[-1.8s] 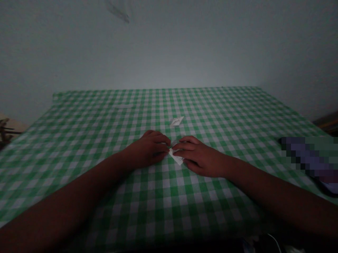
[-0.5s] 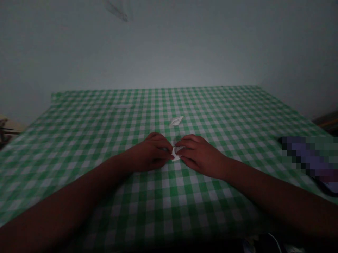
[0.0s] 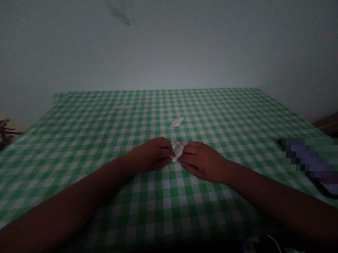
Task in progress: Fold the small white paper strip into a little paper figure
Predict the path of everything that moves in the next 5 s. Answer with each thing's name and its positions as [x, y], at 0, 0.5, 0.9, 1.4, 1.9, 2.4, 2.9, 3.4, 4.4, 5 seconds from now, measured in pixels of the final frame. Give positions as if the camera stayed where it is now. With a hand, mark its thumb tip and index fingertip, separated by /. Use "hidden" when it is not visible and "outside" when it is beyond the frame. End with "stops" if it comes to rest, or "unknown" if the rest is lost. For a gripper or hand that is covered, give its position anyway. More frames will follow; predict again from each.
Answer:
small white folded paper: [177, 151] [173, 146] [173, 147] [174, 146] [174, 146] [173, 145] [174, 146] [173, 148] [174, 150] [174, 151]
left hand: [171, 160]/[175, 159] [171, 156]/[171, 157] [172, 157]/[172, 159] [172, 157]/[171, 158] [172, 157]/[175, 157] [170, 162]/[173, 161] [167, 158]/[176, 158] [168, 153]/[172, 152] [172, 158]/[173, 155] [172, 160]/[173, 155]
right hand: [183, 163]/[180, 163] [184, 161]/[178, 159] [184, 162]/[177, 157] [186, 161]/[177, 157] [187, 162]/[177, 157] [187, 163]/[177, 159] [186, 163]/[175, 158] [185, 163]/[174, 157] [186, 165]/[176, 160] [188, 164]/[176, 160]

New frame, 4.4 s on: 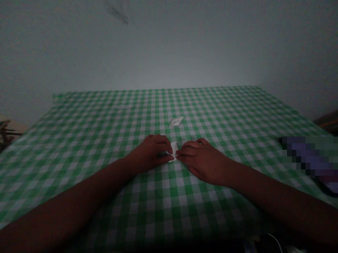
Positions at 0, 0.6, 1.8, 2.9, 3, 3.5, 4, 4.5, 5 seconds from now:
left hand: [172, 159]/[172, 155] [172, 160]/[173, 155] [172, 156]/[173, 152] [171, 155]/[168, 150] [171, 155]/[168, 150] [169, 148]/[170, 150] [162, 145]/[168, 145] [168, 154]/[170, 153] [171, 154]/[173, 153]
right hand: [186, 166]/[176, 160] [187, 165]/[176, 161] [174, 161]/[177, 157] [173, 159]/[180, 156] [173, 159]/[179, 155] [174, 159]/[178, 155] [174, 159]/[179, 155] [174, 161]/[175, 154] [177, 154]/[178, 154]

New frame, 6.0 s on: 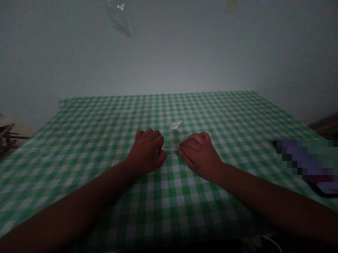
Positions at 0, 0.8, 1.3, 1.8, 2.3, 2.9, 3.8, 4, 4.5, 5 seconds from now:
small white folded paper: [171, 149] [172, 148] [177, 150] [177, 149] [177, 147] [176, 150] [175, 152] [175, 150] [177, 151] [178, 157]
left hand: [161, 150]/[161, 150] [159, 148]/[159, 149] [173, 154]/[170, 157] [172, 154]/[168, 157] [169, 150]/[172, 149] [168, 158]/[178, 153] [169, 153]/[177, 140] [167, 155]/[177, 150] [168, 158]/[172, 158] [172, 165]/[177, 164]
right hand: [180, 152]/[179, 153] [182, 151]/[180, 151] [179, 154]/[177, 150] [189, 146]/[190, 148] [183, 157]/[179, 147] [182, 154]/[179, 152] [181, 158]/[177, 157] [181, 157]/[181, 158] [184, 159]/[182, 159] [180, 154]/[179, 155]

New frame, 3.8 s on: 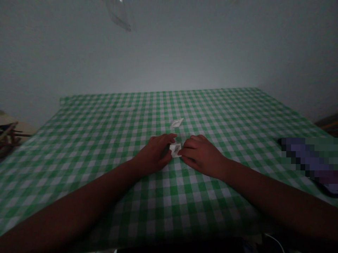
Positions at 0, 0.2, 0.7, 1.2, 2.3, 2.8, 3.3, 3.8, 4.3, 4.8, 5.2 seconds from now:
small white folded paper: [176, 150] [176, 148] [178, 149] [180, 155] [177, 143] [175, 144] [176, 144] [176, 144] [176, 144] [181, 147] [182, 148]
left hand: [170, 152]/[178, 138] [168, 153]/[178, 148] [169, 156]/[173, 156] [173, 163]/[179, 162] [170, 159]/[177, 154] [166, 161]/[177, 155] [165, 162]/[177, 154] [165, 162]/[177, 156] [165, 162]/[176, 155] [174, 168]/[182, 159] [174, 169]/[182, 160]
right hand: [182, 157]/[178, 155] [183, 155]/[182, 156] [186, 157]/[183, 157] [181, 152]/[180, 153] [184, 156]/[175, 151] [184, 157]/[174, 151] [184, 156]/[173, 150] [188, 153]/[178, 151] [191, 146]/[182, 144] [185, 151]/[184, 143] [190, 145]/[192, 141]

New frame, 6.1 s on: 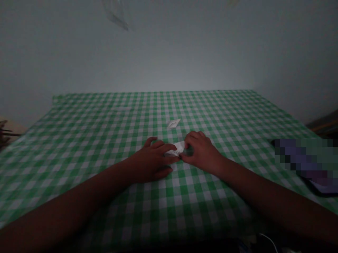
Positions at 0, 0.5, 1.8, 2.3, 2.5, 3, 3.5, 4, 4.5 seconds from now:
small white folded paper: [178, 149] [178, 148] [174, 157] [174, 153] stops
left hand: [170, 169]/[180, 160] [169, 170]/[178, 162] [169, 164]/[177, 158] [164, 156]/[175, 157] [165, 160]/[172, 160] [166, 159]/[170, 160] [166, 159]/[170, 159] [171, 153]/[174, 152] [173, 157]/[174, 156]
right hand: [182, 155]/[187, 150] [186, 145]/[190, 144] [182, 158]/[177, 159] [181, 160]/[177, 159] [180, 160]/[175, 156] [182, 164]/[174, 154] [181, 164]/[176, 157] [182, 164]/[174, 158] [183, 166]/[173, 156]

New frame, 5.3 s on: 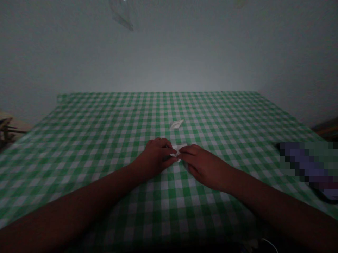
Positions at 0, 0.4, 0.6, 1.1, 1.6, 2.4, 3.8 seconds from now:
left hand: [176, 160]/[178, 155] [174, 158]/[177, 155] [174, 158]/[177, 154] [173, 156]/[176, 153] [159, 152]/[174, 154] [168, 162]/[178, 154] [174, 161]/[180, 157]
right hand: [188, 165]/[176, 160] [190, 165]/[177, 163] [190, 167]/[177, 163] [188, 168]/[177, 163] [188, 169]/[176, 163] [185, 162]/[179, 158] [188, 164]/[184, 159]

